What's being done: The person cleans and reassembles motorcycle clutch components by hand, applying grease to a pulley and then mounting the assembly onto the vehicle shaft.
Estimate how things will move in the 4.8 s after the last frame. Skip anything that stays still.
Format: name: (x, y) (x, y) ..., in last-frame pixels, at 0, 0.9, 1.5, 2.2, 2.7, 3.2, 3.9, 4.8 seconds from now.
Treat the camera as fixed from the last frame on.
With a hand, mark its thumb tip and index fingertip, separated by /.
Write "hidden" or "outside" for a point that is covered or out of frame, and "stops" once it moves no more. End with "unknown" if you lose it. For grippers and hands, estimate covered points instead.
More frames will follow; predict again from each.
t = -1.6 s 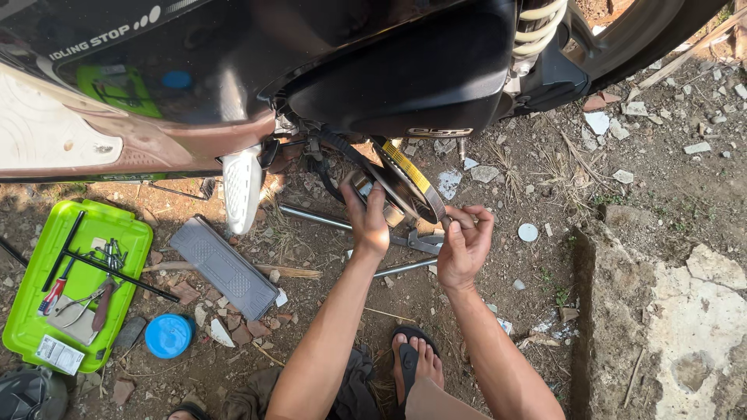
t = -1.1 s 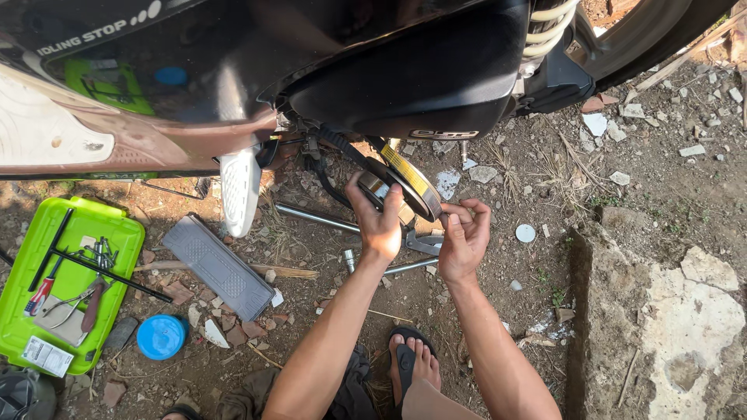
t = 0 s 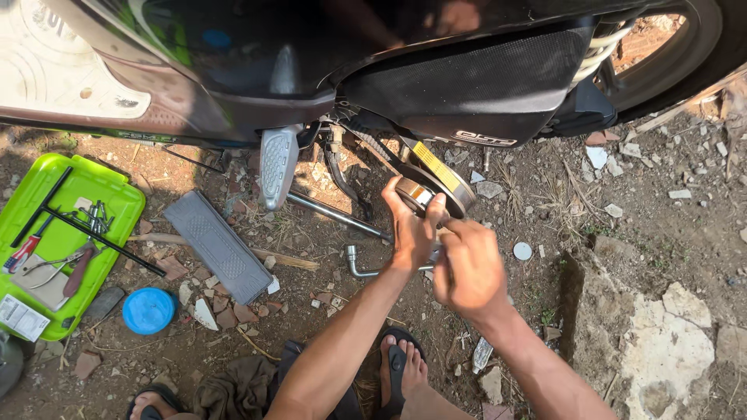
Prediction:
metal clutch pulley assembly: (430, 190) (436, 178) (450, 183) (450, 190) (457, 189) (441, 214) (453, 212) (487, 194)
black drive belt with yellow markings: (434, 167) (425, 156) (434, 155) (422, 154) (425, 151) (416, 175) (421, 199) (482, 180)
left hand: (440, 198)/(405, 179) (432, 197)/(414, 181) (437, 180)/(439, 171) (423, 187)/(434, 181) (419, 188)/(433, 184) (387, 200)/(419, 199) (396, 202)/(420, 199) (431, 190)/(457, 183)
right hand: (445, 250)/(448, 231) (372, 195)/(369, 141) (389, 172)/(388, 153) (389, 178)/(393, 172) (383, 176)/(398, 169) (451, 261)/(489, 253) (476, 242)/(514, 228) (526, 202)/(546, 191)

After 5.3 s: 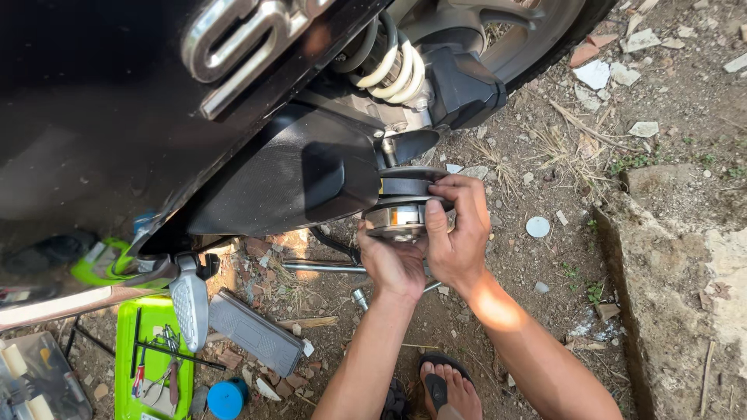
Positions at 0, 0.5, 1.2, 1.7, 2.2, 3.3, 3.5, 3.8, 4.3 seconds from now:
metal clutch pulley assembly: (406, 204) (403, 194) (406, 198) (421, 180) (425, 182) (428, 174) stops
black drive belt with yellow markings: (397, 187) (400, 173) (406, 182) (417, 163) hidden hidden hidden hidden hidden
left hand: (362, 222)/(388, 202) (367, 217)/(394, 194) (366, 215)/(392, 199) (386, 205)/(402, 188) (376, 197)/(403, 179) (378, 190)/(403, 182) (380, 188)/(403, 181) (371, 189)/(396, 176) (375, 184)/(394, 175)
right hand: (428, 201)/(435, 190) (447, 180)/(440, 180) (451, 153)/(458, 148) (479, 123)/(487, 136) (464, 193)/(474, 161) (470, 189)/(480, 154) (469, 183)/(479, 157) (463, 188)/(478, 157) (455, 179)/(499, 148)

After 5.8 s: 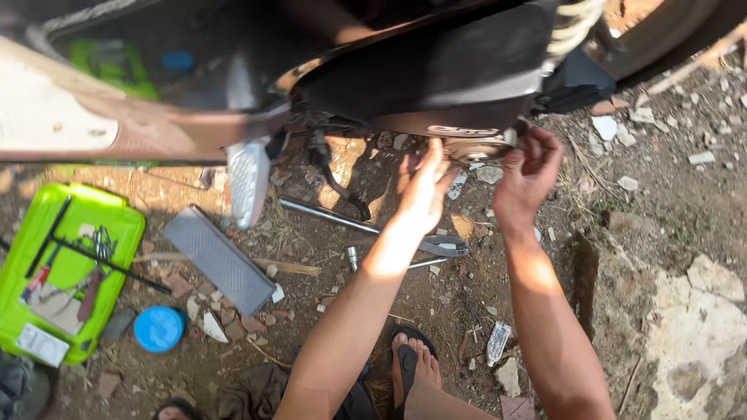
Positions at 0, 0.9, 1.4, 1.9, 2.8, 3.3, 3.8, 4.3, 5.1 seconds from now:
metal clutch pulley assembly: (476, 147) (485, 137) (499, 145) (504, 145) (511, 144) (513, 141) (509, 142) hidden hidden
left hand: (433, 145)/(435, 139) (445, 149)/(459, 148) (482, 136)/(473, 124) (517, 117)/(519, 130) (487, 142)/(481, 145) (504, 146)/(494, 152) (477, 125)/(472, 132) (442, 116)/(447, 124) (460, 150)/(453, 139)

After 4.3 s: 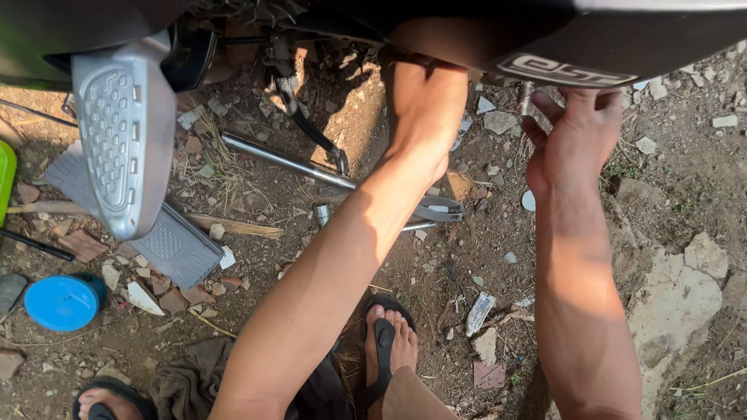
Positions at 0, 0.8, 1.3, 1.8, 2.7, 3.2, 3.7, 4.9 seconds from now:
left hand: (468, 35)/(464, 49) (484, 89)/(471, 73) (429, 145)/(425, 134) (432, 159)/(428, 146) (422, 165)/(420, 149) (422, 170)/(421, 154) (426, 172)/(425, 155) (258, 311)/(263, 305)
right hand: (591, 67)/(588, 71) (582, 116)/(577, 108) (527, 173)/(550, 123) (487, 157)/(551, 110) (512, 186)/(538, 124) (495, 178)/(495, 131) (501, 186)/(527, 115) (326, 360)/(297, 345)

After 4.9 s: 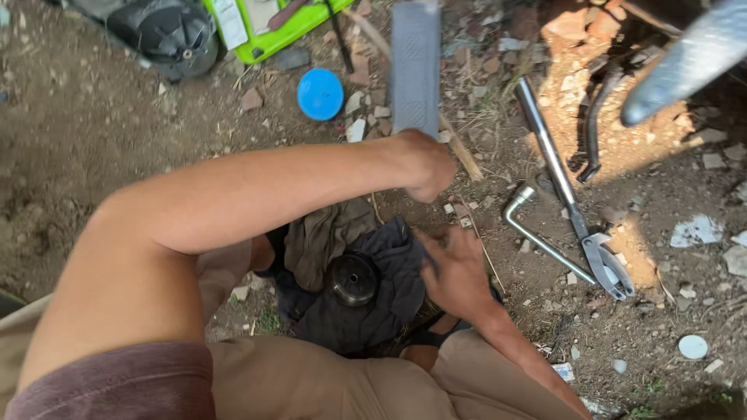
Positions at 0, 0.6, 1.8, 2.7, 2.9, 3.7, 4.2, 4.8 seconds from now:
dark metal clutch bell: (353, 279) (347, 274) (615, 285) outside outside (745, 346) outside outside
dark grey rag: (373, 297) (369, 299) (402, 284) (407, 305) (410, 308) (451, 322) stops
left hand: (421, 186)/(421, 186) (370, 257)/(375, 239) (576, 243)/(562, 207) (695, 253)/(694, 286) (667, 238)/(672, 278) (664, 252)/(674, 226) (663, 152)/(654, 128) (746, 40)/(746, 17)
right hand: (427, 264)/(419, 234) (408, 275)/(408, 270) (407, 285)/(412, 277) (410, 295)/(416, 289) (406, 295)/(407, 279) (648, 357)/(711, 296) (635, 363)/(735, 295) (690, 392)/(712, 297)

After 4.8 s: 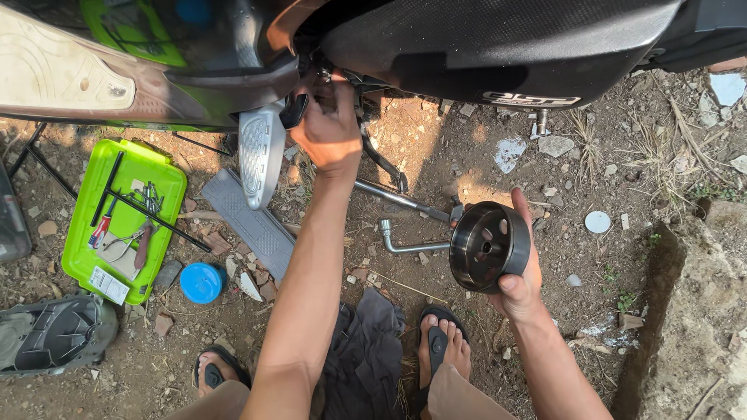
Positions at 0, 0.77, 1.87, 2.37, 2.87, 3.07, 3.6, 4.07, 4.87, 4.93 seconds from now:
left hand: (336, 80)/(324, 73) (337, 78)/(309, 70) (338, 71)/(323, 65) (361, 74)/(285, 67) (372, 91)/(334, 93) (364, 80)/(341, 85) (366, 78)/(304, 73) (370, 76)/(295, 56) (340, 77)/(321, 70) (341, 78)/(325, 75)
right hand: (503, 281)/(513, 192) (514, 281)/(513, 199) (519, 276)/(515, 203) (522, 280)/(517, 205) (520, 280)/(513, 205) (522, 282)/(514, 207) (519, 283)/(514, 208) (523, 282)/(516, 206) (516, 278)/(510, 207) (518, 279)/(510, 208)

